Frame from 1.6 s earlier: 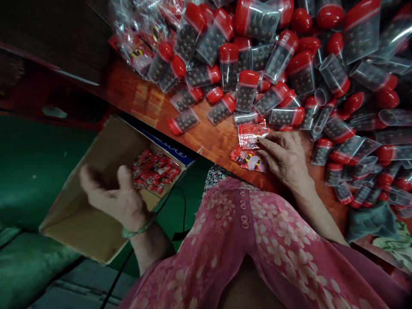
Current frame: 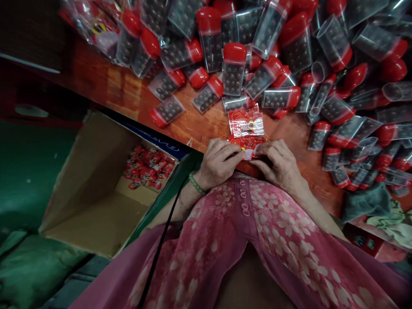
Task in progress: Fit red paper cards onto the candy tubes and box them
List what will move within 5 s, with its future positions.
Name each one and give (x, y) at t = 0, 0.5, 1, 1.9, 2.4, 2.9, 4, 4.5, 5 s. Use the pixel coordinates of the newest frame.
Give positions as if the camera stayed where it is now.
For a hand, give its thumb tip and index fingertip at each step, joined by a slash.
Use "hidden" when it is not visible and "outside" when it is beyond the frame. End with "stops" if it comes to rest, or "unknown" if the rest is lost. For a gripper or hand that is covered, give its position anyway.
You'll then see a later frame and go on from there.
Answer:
red printed sleeve card: (249, 154) (252, 149) (255, 143) (253, 141) (256, 142) (254, 145) (252, 145) (245, 148) (220, 112)
clear candy tube with red cap: (263, 77) (263, 77) (263, 77) (256, 65) (313, 113) (278, 140) (261, 138) (261, 139) (245, 127)
left hand: (242, 157)/(245, 156) (247, 157)/(250, 151) (250, 152)/(250, 154) (246, 141)/(245, 145) (253, 147)/(244, 145) (253, 153)/(243, 151) (259, 154)/(261, 154) (248, 137)/(254, 144) (231, 123)/(229, 125)
right hand: (251, 162)/(252, 157) (257, 157)/(249, 156) (256, 154)/(255, 157) (255, 80)/(247, 79) (313, 120)/(342, 83) (281, 148)/(293, 126) (263, 140)/(264, 127) (266, 138)/(272, 117) (251, 134)/(257, 126)

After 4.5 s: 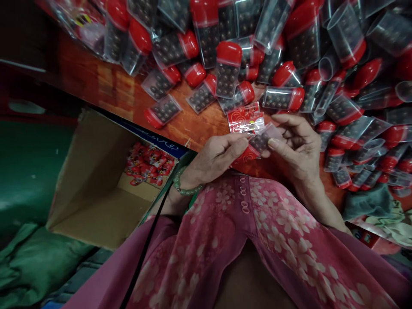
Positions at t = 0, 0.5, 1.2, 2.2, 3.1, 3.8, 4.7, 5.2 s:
red printed sleeve card: (245, 153) (218, 115) (224, 112) (217, 94) (221, 82) (215, 98) (226, 86) (215, 82)
clear candy tube with red cap: (261, 142) (245, 130) (239, 133) (232, 125) (235, 117) (239, 119) (242, 116) (242, 113)
left hand: (248, 143)/(254, 147) (230, 127)/(228, 128) (242, 129)/(247, 126) unknown
right hand: (267, 142)/(273, 120) (251, 139)/(257, 128) (237, 149)/(239, 144) (231, 141)/(231, 139) (238, 133)/(238, 132) (239, 132)/(239, 128) (243, 126)/(241, 129) (241, 127)/(240, 119)

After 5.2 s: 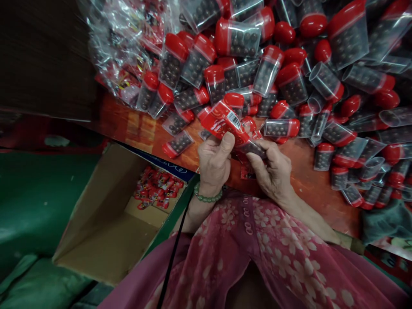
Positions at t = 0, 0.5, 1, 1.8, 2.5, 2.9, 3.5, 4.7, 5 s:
red printed sleeve card: (225, 123) (228, 121) (224, 122) (230, 127) (237, 133) (234, 135) (237, 134) (230, 147) (231, 143)
clear candy tube with red cap: (248, 144) (246, 141) (248, 144) (250, 145) (249, 149) (249, 152) (252, 158) stops
left hand: (232, 132)/(238, 133) (234, 127)/(238, 140) (231, 136)/(242, 141) (244, 137)/(247, 143) (242, 145)/(245, 137) (243, 144)/(247, 146) (238, 153)/(255, 135) (251, 159)/(254, 154) (254, 157)/(250, 149)
right hand: (248, 155)/(247, 149) (252, 148)/(247, 150) (250, 150)/(248, 150) (251, 152)/(248, 154) (249, 164)/(247, 146) (250, 166)/(247, 142) (259, 152)/(246, 150) (247, 171)/(241, 165) (251, 172)/(244, 143)

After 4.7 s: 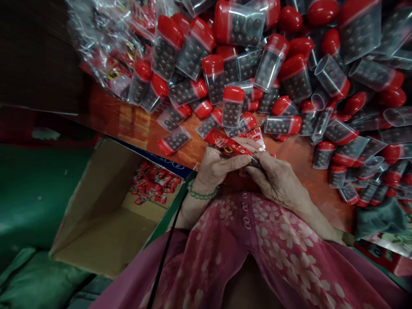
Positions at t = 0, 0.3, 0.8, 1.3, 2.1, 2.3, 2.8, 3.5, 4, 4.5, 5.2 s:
red printed sleeve card: (229, 145) (230, 140) (232, 134) (230, 131) (232, 136) (234, 134) (243, 129) (240, 129) (236, 128) (245, 131) (244, 131)
clear candy tube with red cap: (250, 157) (250, 157) (251, 152) (249, 153) (252, 154) (253, 152) (255, 147) (253, 145) (251, 144) (260, 150) (260, 153)
left hand: (250, 158)/(254, 153) (254, 156)/(249, 147) (244, 143)/(243, 155) (242, 138)/(243, 150) unknown
right hand: (246, 169)/(240, 163) (250, 171)/(244, 141) (254, 164)/(248, 138) (250, 168)/(245, 140) (257, 162)/(246, 142) (261, 159)/(249, 141) (267, 152)/(259, 132) (264, 156)/(262, 135) (257, 156)/(255, 131) (258, 163)/(265, 148) (259, 163)/(257, 154)

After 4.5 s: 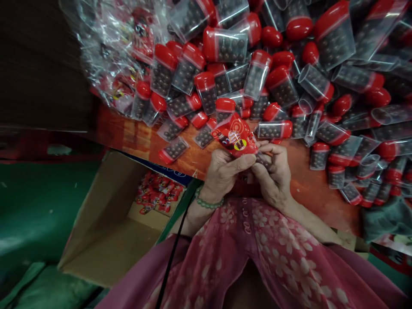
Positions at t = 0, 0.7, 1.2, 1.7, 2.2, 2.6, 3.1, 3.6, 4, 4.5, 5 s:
red printed sleeve card: (236, 137) (235, 138) (230, 137) (233, 135) (231, 138) (225, 133) (231, 142) (239, 150) (233, 154) (239, 148) (248, 149)
clear candy tube with red cap: (252, 154) (252, 157) (253, 155) (254, 152) (252, 155) (246, 151) (244, 154) (246, 158) (245, 160) (246, 153) (252, 153)
left hand: (254, 155)/(260, 155) (245, 157)/(250, 159) (250, 153)/(239, 146) (250, 149)/(252, 142) (250, 154)/(252, 150) (244, 142)/(249, 140) (232, 140)/(246, 135) (250, 156)/(261, 163) (252, 155)/(262, 157) (251, 149)/(260, 146) (264, 156)/(271, 159)
right hand: (251, 167)/(256, 153) (251, 167)/(250, 159) (246, 167)/(247, 152) (245, 162)/(249, 148) (245, 165)/(247, 154) (247, 164)/(244, 149) (245, 167)/(253, 155) (250, 174)/(263, 164) (249, 174)/(253, 164) (252, 169)/(260, 152) (254, 175)/(268, 164)

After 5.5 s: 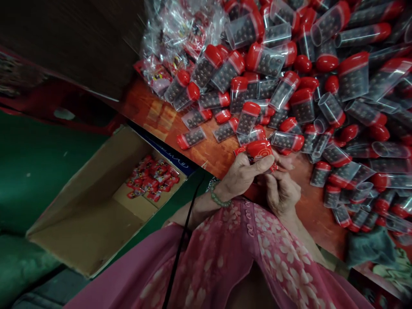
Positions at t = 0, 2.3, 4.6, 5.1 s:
red printed sleeve card: hidden (299, 211) (286, 186) (288, 188)
dark teal cloth: (371, 250) (382, 247) hidden hidden
small pale green rag: hidden (401, 270) (331, 237) (325, 211)
left hand: (277, 157)/(283, 166) (351, 242)/(368, 225) (262, 181)/(266, 174) (270, 177)/(267, 175)
right hand: (265, 176)/(263, 176) (356, 241)/(352, 231) (307, 227)/(315, 220) (302, 215)/(322, 200)

